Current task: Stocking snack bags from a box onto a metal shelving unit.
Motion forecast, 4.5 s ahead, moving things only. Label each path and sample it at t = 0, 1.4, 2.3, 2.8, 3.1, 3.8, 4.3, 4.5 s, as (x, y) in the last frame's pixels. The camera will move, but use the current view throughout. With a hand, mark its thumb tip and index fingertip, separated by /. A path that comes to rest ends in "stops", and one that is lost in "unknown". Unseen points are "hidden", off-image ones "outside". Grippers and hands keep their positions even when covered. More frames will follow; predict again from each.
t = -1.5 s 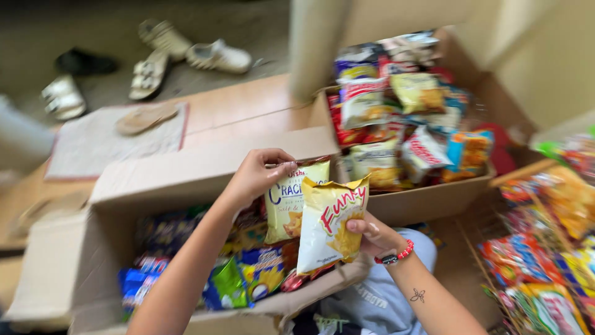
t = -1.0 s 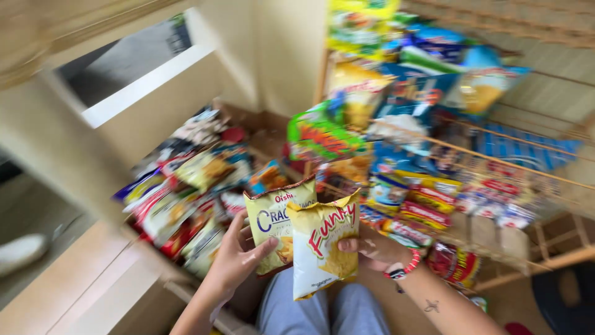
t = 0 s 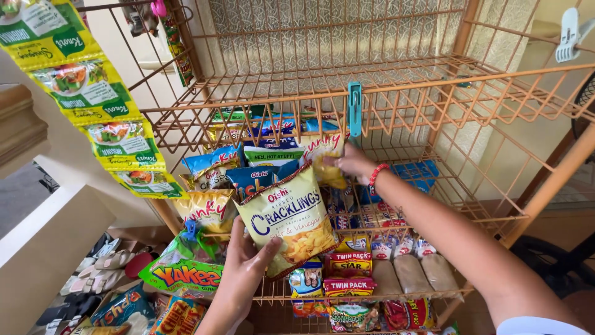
Oishi Cracklings bag: (288, 220) (342, 179) (342, 182) (343, 181) (342, 184) hidden hidden hidden
left hand: (278, 237)/(264, 211) (346, 210)/(348, 179) (352, 212)/(338, 188) (348, 207)/(343, 198) (353, 206)/(356, 202) outside outside outside
right hand: (322, 159)/(325, 148) (369, 150)/(366, 146) (349, 183)/(364, 168) (354, 191)/(362, 174) (361, 192)/(369, 177) outside outside outside

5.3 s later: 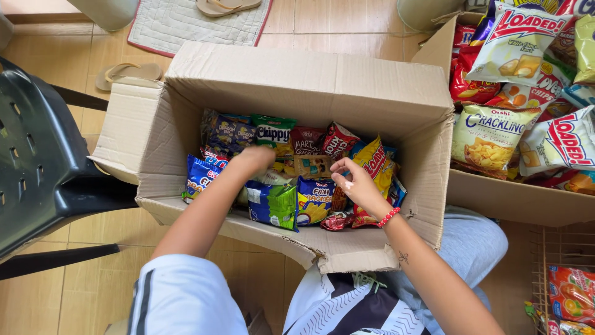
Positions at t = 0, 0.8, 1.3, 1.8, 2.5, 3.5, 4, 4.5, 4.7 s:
Oishi Cracklings bag: (270, 178) (341, 157) (340, 159) (388, 140) (371, 168) outside outside outside outside
blue-green Fish Crackers bag: (271, 205) (271, 205) (255, 191) (318, 154) (314, 151) outside outside outside hidden
left hand: (262, 169)/(268, 164) (259, 168)/(266, 163) (256, 166)/(265, 170) (311, 179)/(300, 156) (319, 148)/(328, 125) outside outside unknown
right hand: (331, 177)/(333, 171) (337, 163)/(347, 150) (340, 166)/(344, 153) (390, 148)/(385, 138) (389, 167)/(395, 134) outside outside unknown

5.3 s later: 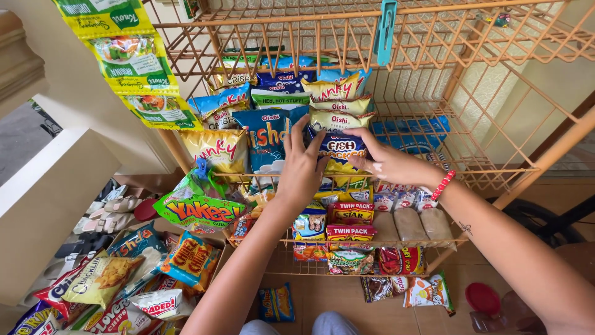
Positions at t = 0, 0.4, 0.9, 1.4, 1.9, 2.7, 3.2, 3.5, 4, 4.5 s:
blue-green Fish Crackers bag: (340, 154) (343, 146) (325, 132) stops
left hand: (325, 158)/(324, 128) (339, 165)/(338, 133) (303, 201)/(306, 168) outside outside outside outside outside outside outside
right hand: (349, 164)/(346, 133) (347, 149)/(359, 106) (325, 162)/(342, 113) outside outside outside outside outside outside outside

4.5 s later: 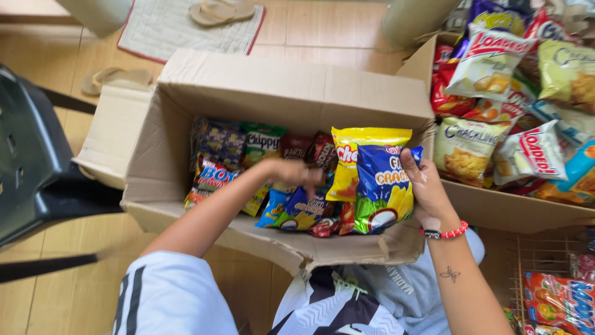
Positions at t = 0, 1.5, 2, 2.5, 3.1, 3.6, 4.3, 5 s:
blue-green Fish Crackers bag: (385, 187) hidden hidden hidden hidden outside hidden outside
yellow Cheez-It bag: (354, 163) hidden hidden hidden outside hidden hidden outside

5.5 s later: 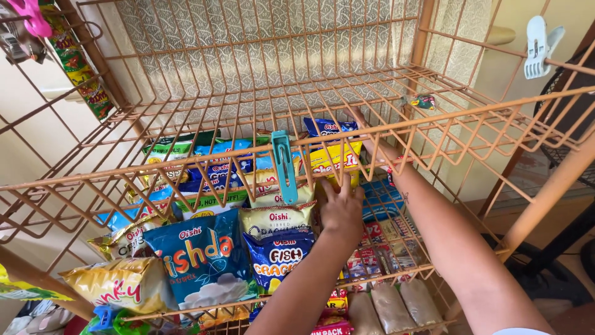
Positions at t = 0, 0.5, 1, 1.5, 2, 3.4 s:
yellow Cheez-It bag: (336, 165) (336, 163) (332, 161) (334, 160) (332, 151) hidden
left hand: (349, 227)/(356, 186) (357, 216)/(357, 177) (353, 218)/(353, 176) (352, 213)/(355, 177) (350, 243)/(343, 211) unknown
right hand: (357, 114)/(355, 124) (365, 124)/(354, 128) (358, 127)/(352, 129) (357, 141)/(361, 126) (329, 188)/(318, 173) outside

